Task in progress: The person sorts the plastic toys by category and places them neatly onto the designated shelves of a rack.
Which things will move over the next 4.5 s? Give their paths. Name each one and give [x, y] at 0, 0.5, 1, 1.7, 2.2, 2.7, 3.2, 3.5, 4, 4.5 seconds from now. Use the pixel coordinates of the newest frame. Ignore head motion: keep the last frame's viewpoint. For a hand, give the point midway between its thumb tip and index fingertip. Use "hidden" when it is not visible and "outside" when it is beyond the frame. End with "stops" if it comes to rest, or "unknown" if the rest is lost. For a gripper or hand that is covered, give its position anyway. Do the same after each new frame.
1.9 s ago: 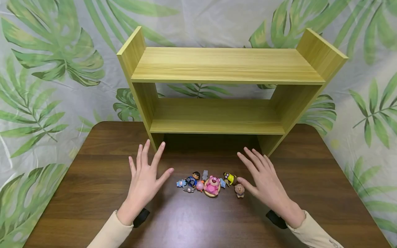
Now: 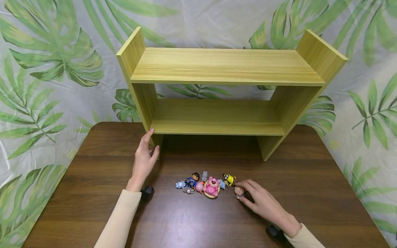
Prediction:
small peach-headed doll figurine: [239, 192] [240, 191] [239, 191] [238, 187] [232, 179] [224, 169] [212, 158] [206, 150] [194, 139] [182, 129]
right hand: [239, 190] [240, 190] [241, 190] [241, 186] [235, 179] [226, 170] [215, 157] [208, 150] [197, 138] [185, 128]

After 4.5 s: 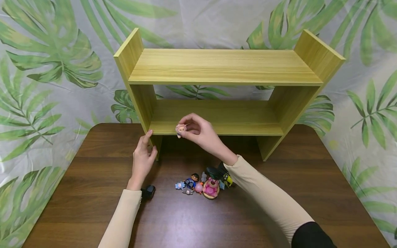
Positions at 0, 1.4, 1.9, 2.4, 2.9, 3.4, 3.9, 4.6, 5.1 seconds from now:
small peach-headed doll figurine: [181, 130] [160, 120] stops
right hand: [183, 128] [161, 118] [170, 117] [185, 119] [198, 128] [214, 141] [222, 152] [230, 168] [231, 175]

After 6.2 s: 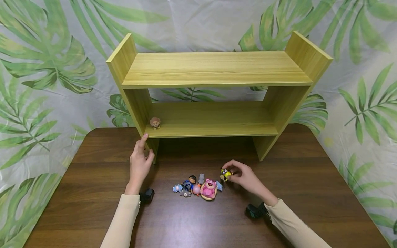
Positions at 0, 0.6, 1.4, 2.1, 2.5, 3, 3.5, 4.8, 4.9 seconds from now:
yellow minion figurine: [226, 174] [224, 167] [215, 158] [202, 146] [196, 139] [192, 131] [188, 127] [177, 120] [177, 120]
right hand: [227, 172] [225, 165] [216, 155] [204, 144] [198, 136] [194, 127] [190, 124] [179, 117] [178, 117]

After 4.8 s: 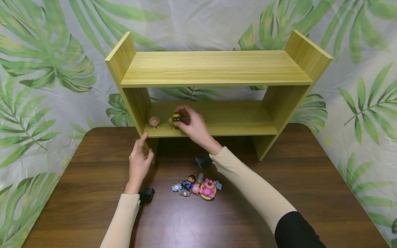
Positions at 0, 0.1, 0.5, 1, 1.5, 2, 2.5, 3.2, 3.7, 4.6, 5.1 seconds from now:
right hand: [178, 116] [178, 116] [178, 117] [181, 117] [198, 121] [210, 130] [219, 143] [223, 170] [221, 183] [222, 181] [224, 176]

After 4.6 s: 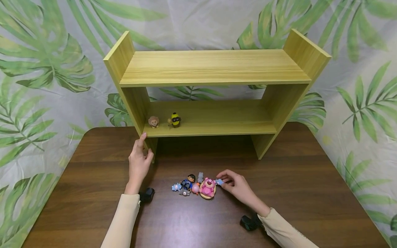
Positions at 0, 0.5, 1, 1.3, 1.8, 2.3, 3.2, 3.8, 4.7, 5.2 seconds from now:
small light blue figurine: [220, 182] [221, 178] [222, 173] [222, 170] [219, 165] [218, 158] [212, 137] [206, 128] [200, 121] [199, 120]
right hand: [221, 180] [224, 175] [225, 170] [225, 167] [222, 163] [220, 156] [215, 135] [208, 126] [201, 119] [200, 119]

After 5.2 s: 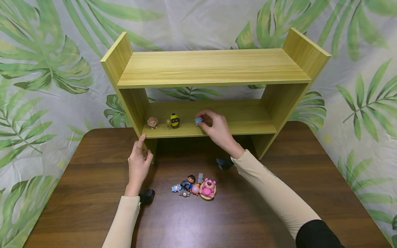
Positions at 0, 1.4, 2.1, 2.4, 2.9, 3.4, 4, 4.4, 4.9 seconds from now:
right hand: [199, 120] [216, 129] [219, 151] [219, 162] [214, 177] [210, 185] [209, 187] [208, 187] [210, 185]

